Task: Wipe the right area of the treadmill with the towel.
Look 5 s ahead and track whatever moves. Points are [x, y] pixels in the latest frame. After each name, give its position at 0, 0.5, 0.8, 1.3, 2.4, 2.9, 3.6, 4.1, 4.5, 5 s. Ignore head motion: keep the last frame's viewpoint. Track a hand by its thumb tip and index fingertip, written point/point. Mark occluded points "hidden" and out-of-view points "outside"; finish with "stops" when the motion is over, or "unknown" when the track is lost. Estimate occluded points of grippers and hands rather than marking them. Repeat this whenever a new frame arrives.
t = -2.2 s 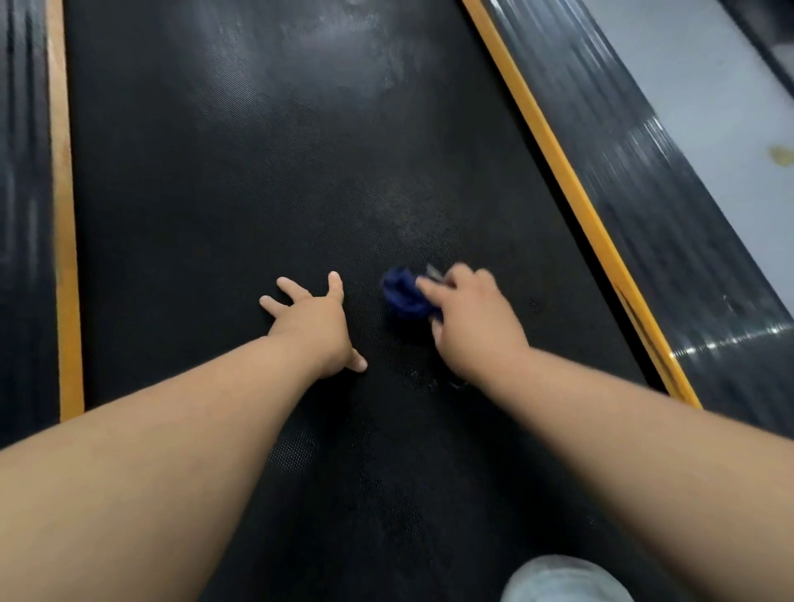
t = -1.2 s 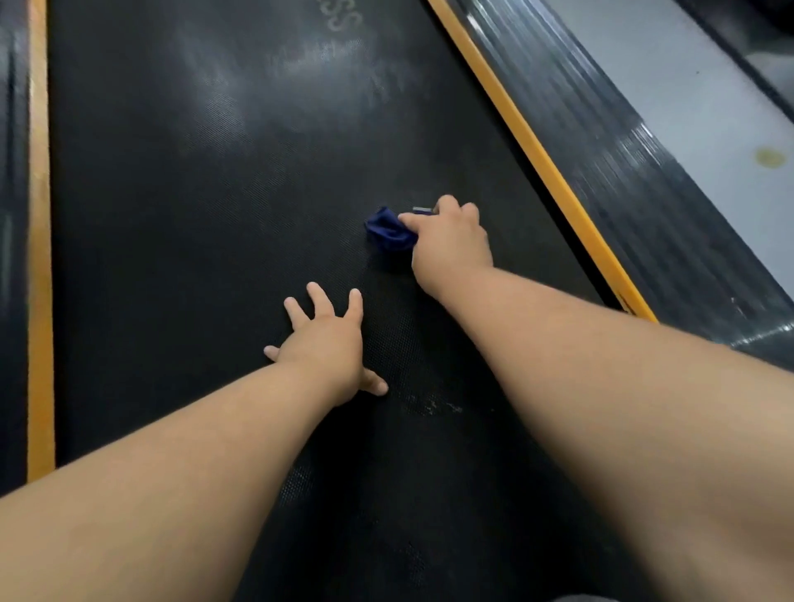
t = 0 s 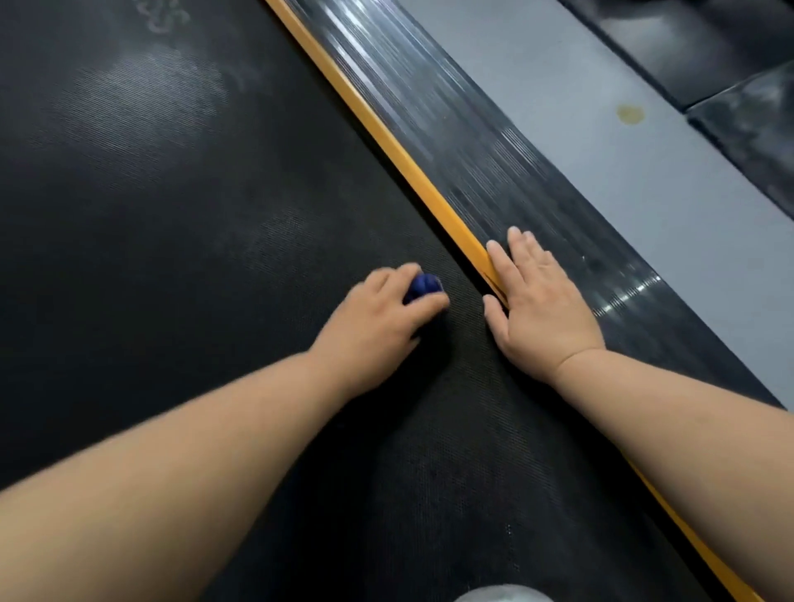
dark blue towel: [422, 292] [470, 308] [401, 194] [420, 226] [494, 364] [480, 318] [421, 272] [429, 296] [448, 301] [489, 329]
left hand: [418, 328]/[434, 300] [460, 333]/[478, 303] [408, 206]/[398, 170] [412, 242]/[414, 206] [468, 388]/[491, 356] [452, 338]/[484, 311] [414, 293]/[419, 257] [418, 320]/[425, 276] [442, 317]/[446, 274] [490, 349]/[495, 321]
right hand: [485, 293]/[494, 237] [498, 303]/[497, 247] [498, 302]/[497, 240] [504, 291]/[492, 242] [551, 291]/[532, 258] [569, 326]/[562, 285] [571, 327]/[565, 286] [569, 328]/[564, 286] [571, 326]/[565, 285] [585, 333]/[561, 283]

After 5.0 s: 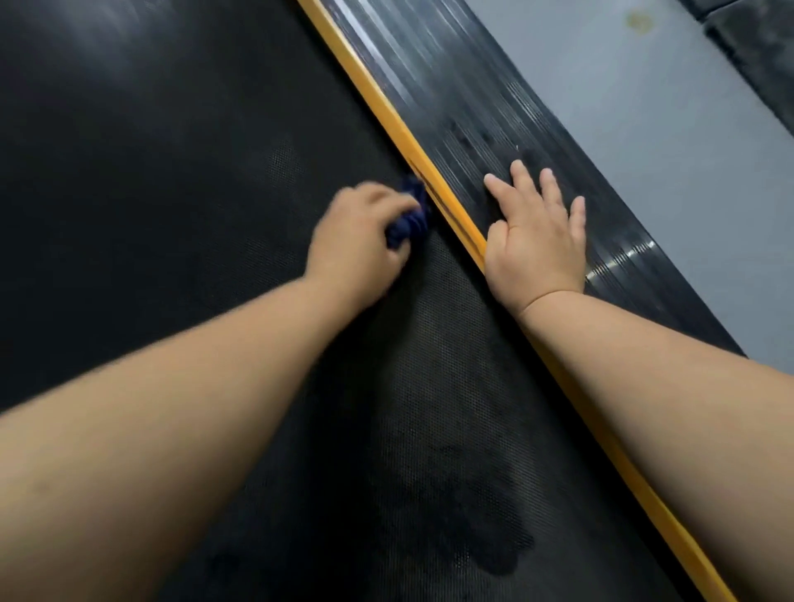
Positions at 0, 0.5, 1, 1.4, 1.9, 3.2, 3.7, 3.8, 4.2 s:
dark blue towel: [408, 217] [411, 228] [375, 287] [277, 202] [313, 301] [381, 334] [320, 355] [342, 291] [268, 340]
left hand: [407, 236]/[418, 211] [400, 252]/[417, 226] [363, 312]/[375, 288] [269, 222]/[277, 189] [318, 338]/[278, 212] [247, 423]/[159, 327] [213, 446]/[91, 369] [206, 468]/[98, 371] [195, 481]/[96, 370]
right hand: [505, 222]/[488, 173] [495, 213]/[489, 174] [475, 224]/[466, 189] [468, 233]/[462, 193] [345, 310]/[340, 257] [392, 353]/[373, 326] [338, 373]/[317, 346] [344, 313]/[334, 285] [288, 348]/[257, 334]

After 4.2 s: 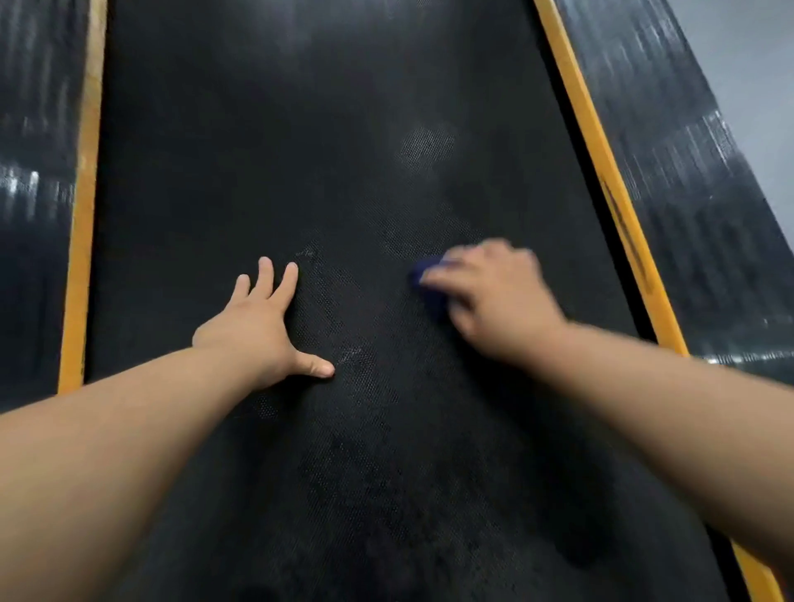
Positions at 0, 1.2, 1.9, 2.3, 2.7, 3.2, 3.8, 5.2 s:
dark blue towel: [434, 283] [394, 204] [315, 381] [298, 302] [308, 224] [292, 256] [263, 334] [197, 429]
left hand: [338, 373]/[293, 257] [335, 373]/[292, 257] [301, 378]/[266, 277] [245, 430]/[218, 317] [243, 430]/[217, 317] [242, 433]/[216, 318] [210, 424]/[167, 329] [120, 411]/[68, 337]
right hand: [450, 295]/[425, 276] [392, 218]/[381, 189] [346, 418]/[313, 397] [314, 323]/[290, 304] [315, 231]/[293, 210] [305, 273]/[286, 246] [287, 366]/[264, 335] [245, 464]/[169, 365]

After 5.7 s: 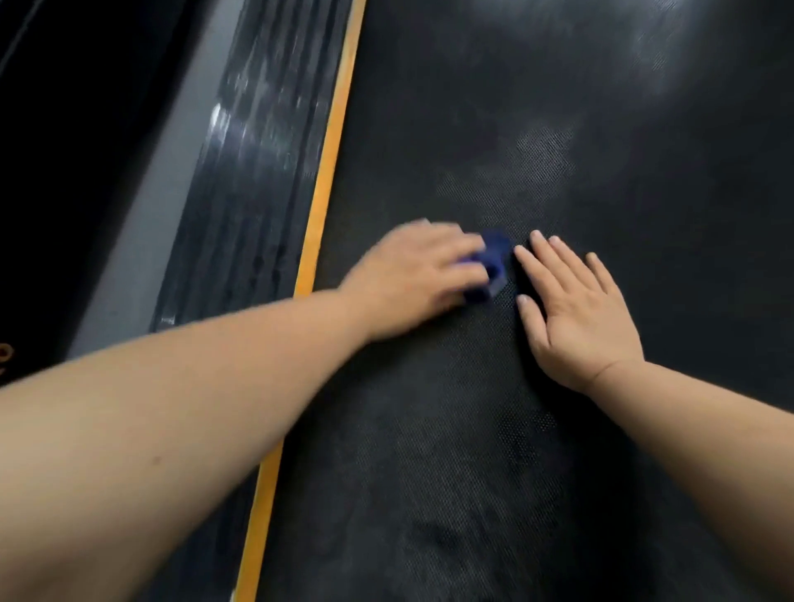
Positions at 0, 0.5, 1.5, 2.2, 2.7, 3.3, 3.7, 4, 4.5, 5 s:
dark blue towel: [484, 266] [452, 321] [363, 326] [367, 360] [360, 325] [375, 376] [335, 395] [328, 363] [372, 327] [353, 353]
left hand: [460, 290]/[466, 275] [419, 342]/[442, 336] [321, 378]/[369, 336] [339, 393]/[370, 357] [335, 366]/[348, 352] [334, 422]/[377, 380] [319, 428]/[298, 335] [295, 451]/[273, 340] [291, 447]/[279, 337] [292, 449]/[281, 333]
right hand: [520, 298]/[518, 250] [523, 293]/[519, 247] [447, 311]/[455, 283] [446, 311]/[455, 285] [445, 311]/[453, 286] [447, 312]/[454, 286] [344, 425]/[329, 357] [344, 375]/[335, 349] [392, 340]/[384, 318] [367, 367]/[355, 340]

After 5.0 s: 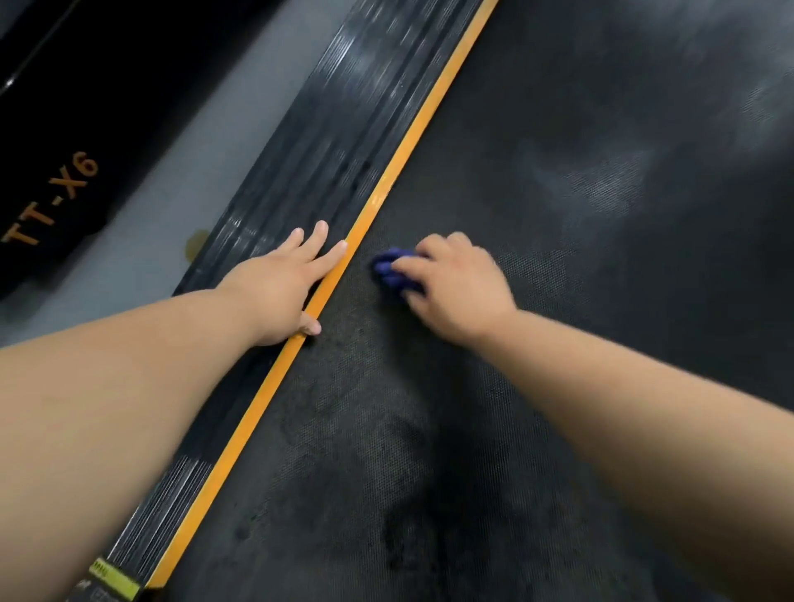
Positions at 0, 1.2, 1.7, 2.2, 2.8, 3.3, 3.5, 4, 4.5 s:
dark blue towel: [396, 271] [343, 328] [291, 405] [287, 413] [337, 359] [320, 372] [389, 361] [421, 401] [456, 386]
left hand: [321, 325]/[345, 232] [283, 366]/[296, 292] [257, 392]/[296, 296] [256, 389]/[294, 293] [258, 385]/[295, 291] [252, 390]/[295, 295] [250, 392]/[297, 297] [283, 503]/[301, 404] [289, 486]/[306, 393]
right hand: [403, 285]/[400, 261] [350, 343]/[346, 312] [290, 416]/[278, 377] [284, 426]/[284, 387] [339, 377]/[342, 342] [321, 387]/[326, 350] [378, 381]/[398, 355] [413, 425]/[430, 391] [445, 402]/[465, 381]

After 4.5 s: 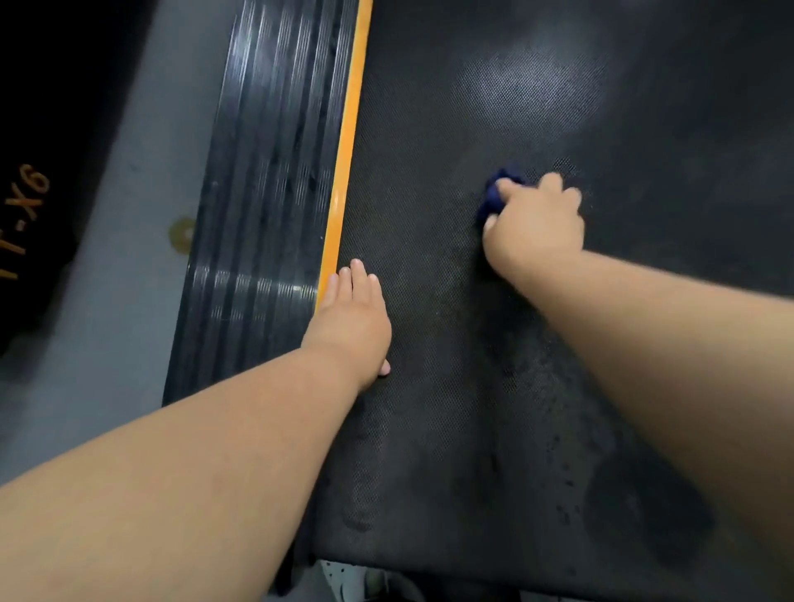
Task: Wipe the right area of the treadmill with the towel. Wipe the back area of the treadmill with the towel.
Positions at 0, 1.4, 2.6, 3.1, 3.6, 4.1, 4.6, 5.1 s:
dark blue towel: [500, 197] [454, 199] [430, 305] [479, 321] [518, 348] [508, 345] [482, 337] [632, 338]
left hand: [382, 358]/[363, 265] [350, 251]/[336, 193] [383, 246]/[396, 211] [444, 253]/[446, 217] [428, 262]/[437, 220] [432, 265]/[433, 217] [473, 281]/[484, 239] [646, 375]/[696, 303]
right hand: [496, 213]/[506, 192] [452, 213]/[452, 166] [427, 329]/[422, 301] [477, 347]/[465, 314] [507, 368]/[499, 334] [505, 353]/[494, 321] [472, 358]/[470, 326] [704, 320]/[719, 263]

